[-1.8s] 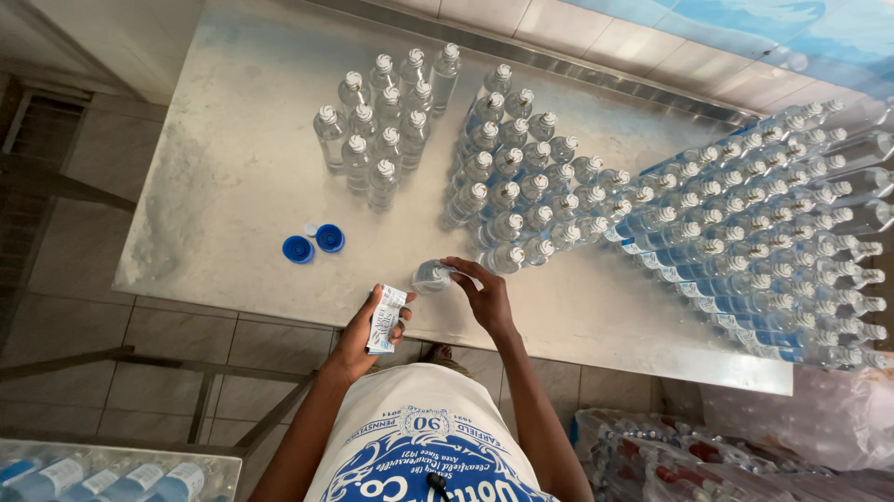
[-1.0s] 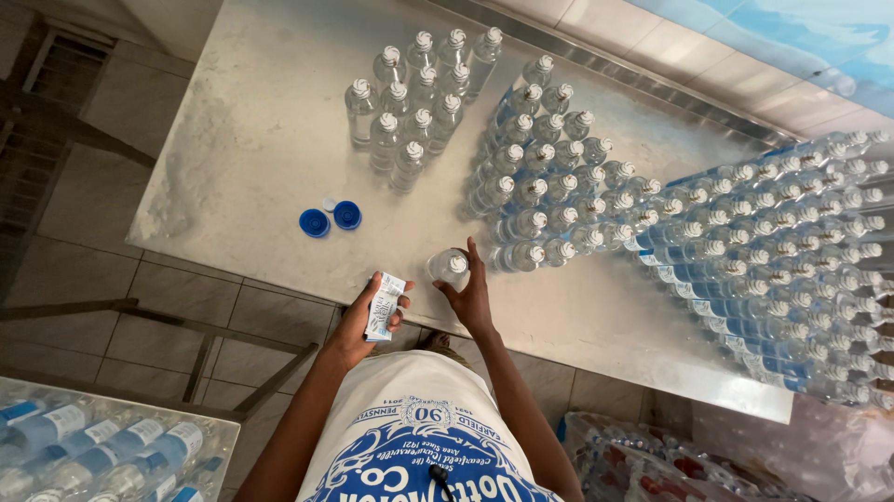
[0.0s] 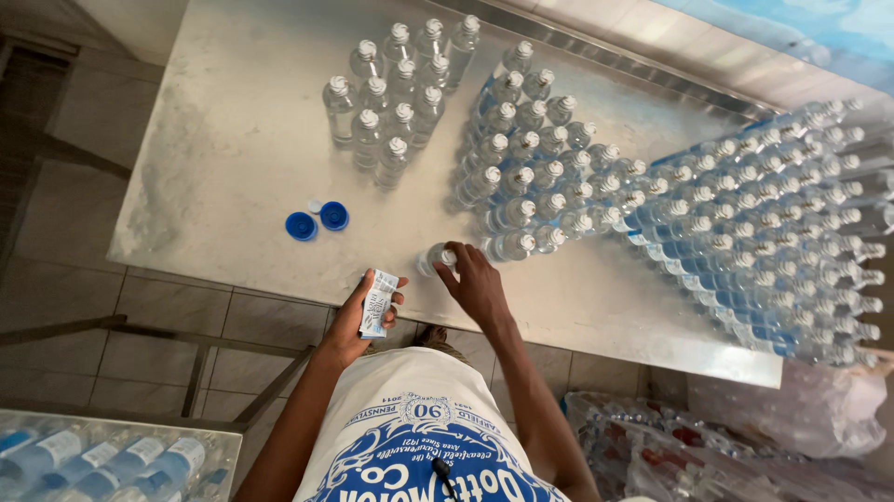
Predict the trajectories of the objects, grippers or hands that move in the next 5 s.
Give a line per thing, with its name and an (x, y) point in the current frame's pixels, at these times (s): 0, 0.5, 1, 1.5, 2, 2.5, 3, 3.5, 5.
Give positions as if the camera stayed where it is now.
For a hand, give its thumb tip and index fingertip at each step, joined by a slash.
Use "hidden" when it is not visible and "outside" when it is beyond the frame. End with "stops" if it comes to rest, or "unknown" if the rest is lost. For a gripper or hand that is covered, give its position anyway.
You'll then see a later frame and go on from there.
stack of blue and white labels: (377, 304) (375, 299) (355, 301) (353, 303) (399, 303) (415, 317) (415, 315) (397, 306) (376, 307)
clear bottle with white cap: (439, 259) (476, 222) (478, 214) stops
clear bottle with white cap: (391, 165) (391, 165) (391, 165) (409, 196) (444, 261) stops
single blue and white label: hidden hidden hidden hidden hidden hidden (430, 301) (444, 253) hidden
left hand: (370, 271)/(405, 281) (366, 266)/(402, 275) (341, 270)/(380, 276) (340, 270)/(381, 277) (399, 269)/(429, 287) (425, 283)/(439, 307) (419, 275)/(446, 297) (392, 273)/(426, 284) (369, 274)/(404, 286)
right hand: (433, 268)/(445, 250) (478, 215)/(493, 209) (411, 200)/(436, 166) (389, 208)/(425, 179) (428, 274)/(461, 249) (430, 308)/(437, 279) (453, 287)/(453, 274) (472, 272)/(465, 261) (429, 286)/(472, 244)

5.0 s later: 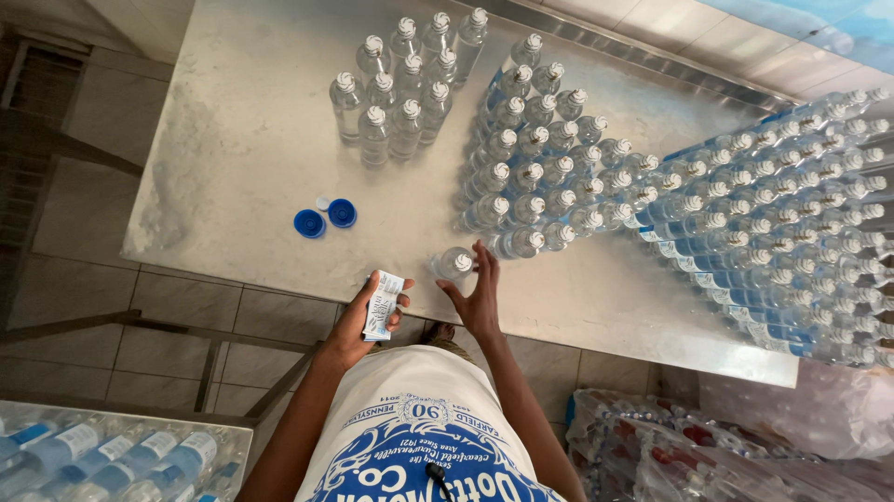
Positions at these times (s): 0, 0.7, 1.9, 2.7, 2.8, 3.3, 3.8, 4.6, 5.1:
stack of blue and white labels: (383, 305) (387, 303) (388, 295) (429, 259) (428, 263) (432, 267) (411, 275) (343, 288) (388, 306)
clear bottle with white cap: (451, 265) (485, 249) stops
clear bottle with white cap: (433, 112) (433, 112) (433, 112) (433, 112) (433, 112) (433, 112) (433, 112) (438, 145) (426, 252)
left hand: (375, 273)/(411, 284) (379, 271)/(415, 282) (383, 263)/(416, 275) (420, 229)/(445, 237) (420, 233)/(445, 241) (424, 237)/(449, 245) (400, 246)/(428, 252) (325, 255)/(369, 254) (381, 273)/(417, 281)
right hand: (436, 284)/(479, 242) (489, 248)/(505, 243) (499, 273)/(524, 262) (513, 263)/(559, 248) (513, 260)/(555, 245) (507, 257)/(551, 245) (505, 275)/(550, 255) (439, 142)/(453, 141) (420, 255)/(436, 244)

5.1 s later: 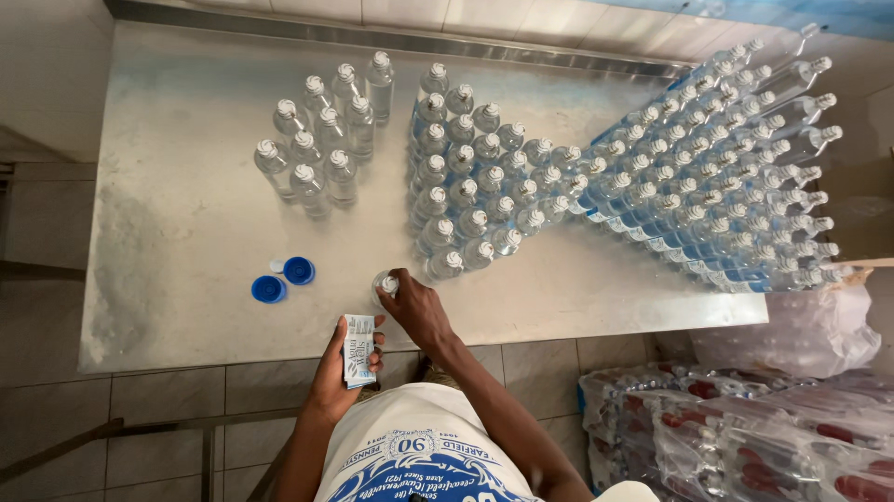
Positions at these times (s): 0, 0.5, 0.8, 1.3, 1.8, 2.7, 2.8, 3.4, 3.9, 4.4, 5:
stack of blue and white labels: (359, 350) (381, 358) (395, 371) (384, 368) (361, 352) (352, 344) (353, 342) (340, 349) (344, 334) (341, 332) (335, 337)
single blue and white label: hidden hidden hidden (394, 346) (379, 317) (376, 286) (377, 286) (378, 290) (383, 287) hidden hidden
left hand: (344, 320)/(383, 318) (369, 328)/(403, 331) (397, 337)/(421, 366) (380, 330)/(410, 344) (350, 318)/(389, 328) (337, 312)/(376, 313) (339, 312)/(377, 313) (325, 318)/(366, 320) (329, 303)/(368, 304) (324, 301)/(364, 300) (316, 308)/(356, 305)
right hand: (380, 292)/(392, 278) (389, 308)/(395, 278) (403, 348)/(399, 332) (403, 338)/(397, 314) (399, 311)/(392, 296) (402, 298)/(387, 271) (387, 312)/(387, 267) (382, 312)/(387, 267) (384, 308)/(394, 260) stops

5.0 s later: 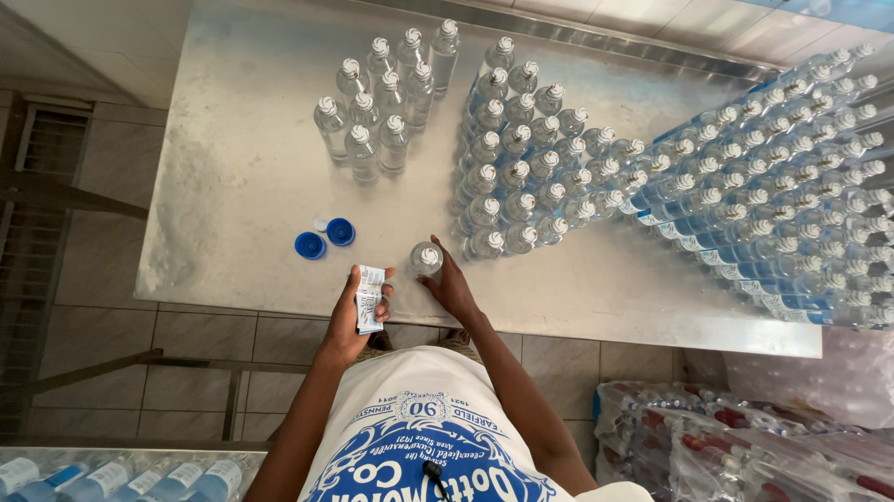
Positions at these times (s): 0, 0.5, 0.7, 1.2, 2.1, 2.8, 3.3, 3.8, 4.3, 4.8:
stack of blue and white labels: (369, 298) (377, 302) (382, 303) (415, 303) (444, 240) (444, 196) (451, 194) (443, 219) (451, 220) (450, 224)
clear bottle with white cap: (425, 259) (427, 261) (450, 282) (498, 276) stops
left hand: (355, 268)/(393, 271) (364, 269)/(399, 275) (369, 271)/(405, 276) (407, 271)/(437, 277) (429, 213)/(451, 213) (429, 169)/(452, 170) (435, 167)/(462, 170) (427, 194)/(447, 193) (438, 196)/(457, 196) (430, 205)/(451, 202)
right hand: (417, 279)/(434, 236) (415, 273)/(434, 242) (445, 296)/(467, 267) (487, 282)/(511, 260) (514, 250)/(534, 227) (521, 245)/(532, 228) (521, 248)/(531, 230) (524, 252)/(538, 234) (547, 229)/(560, 220) (547, 235)/(557, 221)

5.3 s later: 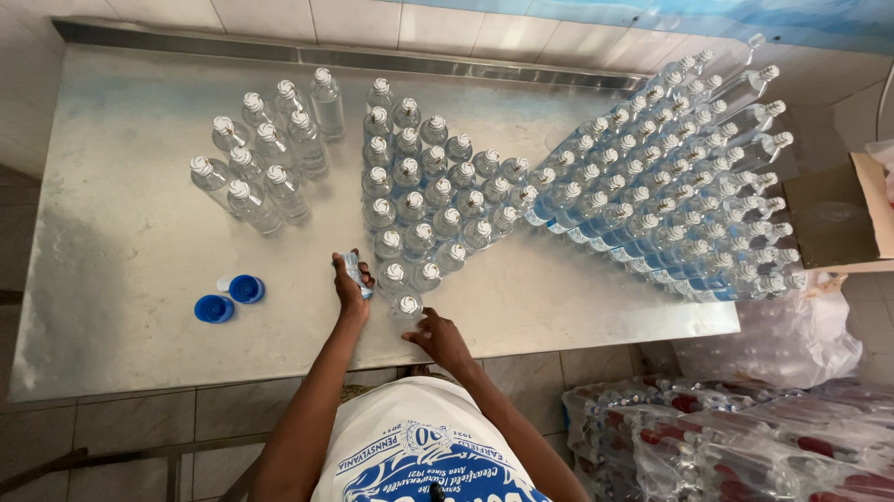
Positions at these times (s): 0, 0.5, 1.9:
stack of blue and white labels: (358, 275) (362, 279) (362, 218)
left hand: (333, 253)/(357, 250) (343, 258)/(365, 257) (345, 205)/(363, 206)
right hand: (404, 336)/(419, 313) (394, 323)/(411, 320) (388, 319)/(413, 308)

